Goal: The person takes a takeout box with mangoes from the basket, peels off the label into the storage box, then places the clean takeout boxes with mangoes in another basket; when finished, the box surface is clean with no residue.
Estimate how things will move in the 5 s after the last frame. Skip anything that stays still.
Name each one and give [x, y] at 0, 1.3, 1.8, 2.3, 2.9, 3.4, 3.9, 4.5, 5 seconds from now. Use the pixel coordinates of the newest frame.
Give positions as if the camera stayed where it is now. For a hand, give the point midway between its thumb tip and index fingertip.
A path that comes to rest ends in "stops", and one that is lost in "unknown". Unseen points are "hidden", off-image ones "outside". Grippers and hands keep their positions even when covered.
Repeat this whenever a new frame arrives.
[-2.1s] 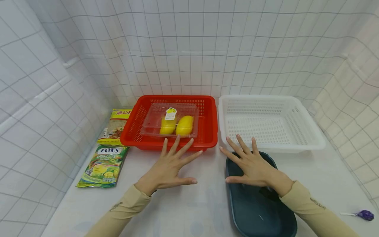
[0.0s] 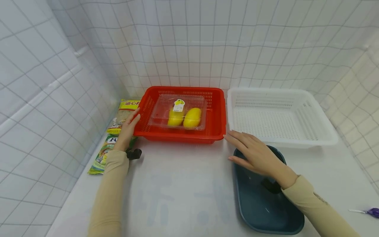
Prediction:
clear plastic takeout box with two mangoes: [178, 112] [178, 112] [178, 112] [178, 112] [178, 112] [181, 104] [188, 113] [187, 162] [184, 176]
white and yellow sticker label: [179, 105] [178, 106] [179, 105] [178, 105] [178, 105] [182, 93] [192, 101] [187, 151] [181, 167]
right hand: [221, 149] [194, 102] [192, 109] [192, 114] [190, 114] [200, 110] [216, 118] [216, 162] [209, 179]

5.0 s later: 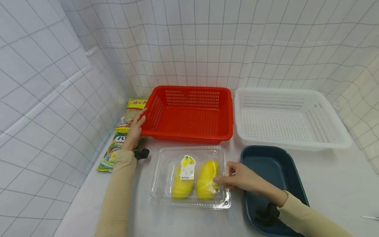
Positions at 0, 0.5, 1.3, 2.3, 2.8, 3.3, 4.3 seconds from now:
left hand: [140, 112] [140, 111] [140, 111] [168, 162] [173, 167] stops
right hand: [216, 180] [213, 180] [213, 178] [217, 166] [202, 161] [185, 169] [182, 170]

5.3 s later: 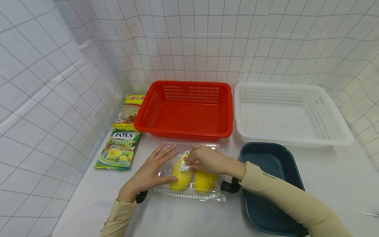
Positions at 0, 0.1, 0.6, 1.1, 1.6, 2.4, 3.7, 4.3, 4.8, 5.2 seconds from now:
white and yellow sticker label: [185, 162] [185, 162] [185, 158] [187, 150] [214, 140] [257, 159] [261, 171] [261, 173] [263, 177] [263, 177]
right hand: [181, 168] [181, 167] [181, 165] [183, 152] [215, 142] [254, 158] [257, 177] [259, 180] [260, 180] [258, 177]

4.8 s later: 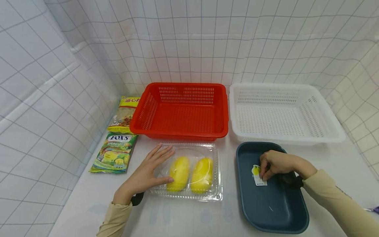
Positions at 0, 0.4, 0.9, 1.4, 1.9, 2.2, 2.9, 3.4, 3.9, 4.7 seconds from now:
right hand: [255, 179] [254, 176] [275, 140] [331, 106] [325, 110] [322, 112] stops

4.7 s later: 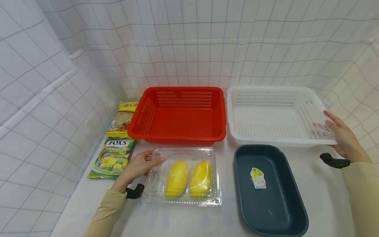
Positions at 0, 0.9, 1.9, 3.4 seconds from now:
clear plastic takeout box with two mangoes: [183, 176] [205, 153] [274, 110] [274, 118]
left hand: [153, 156] [173, 132] [241, 97] [242, 106]

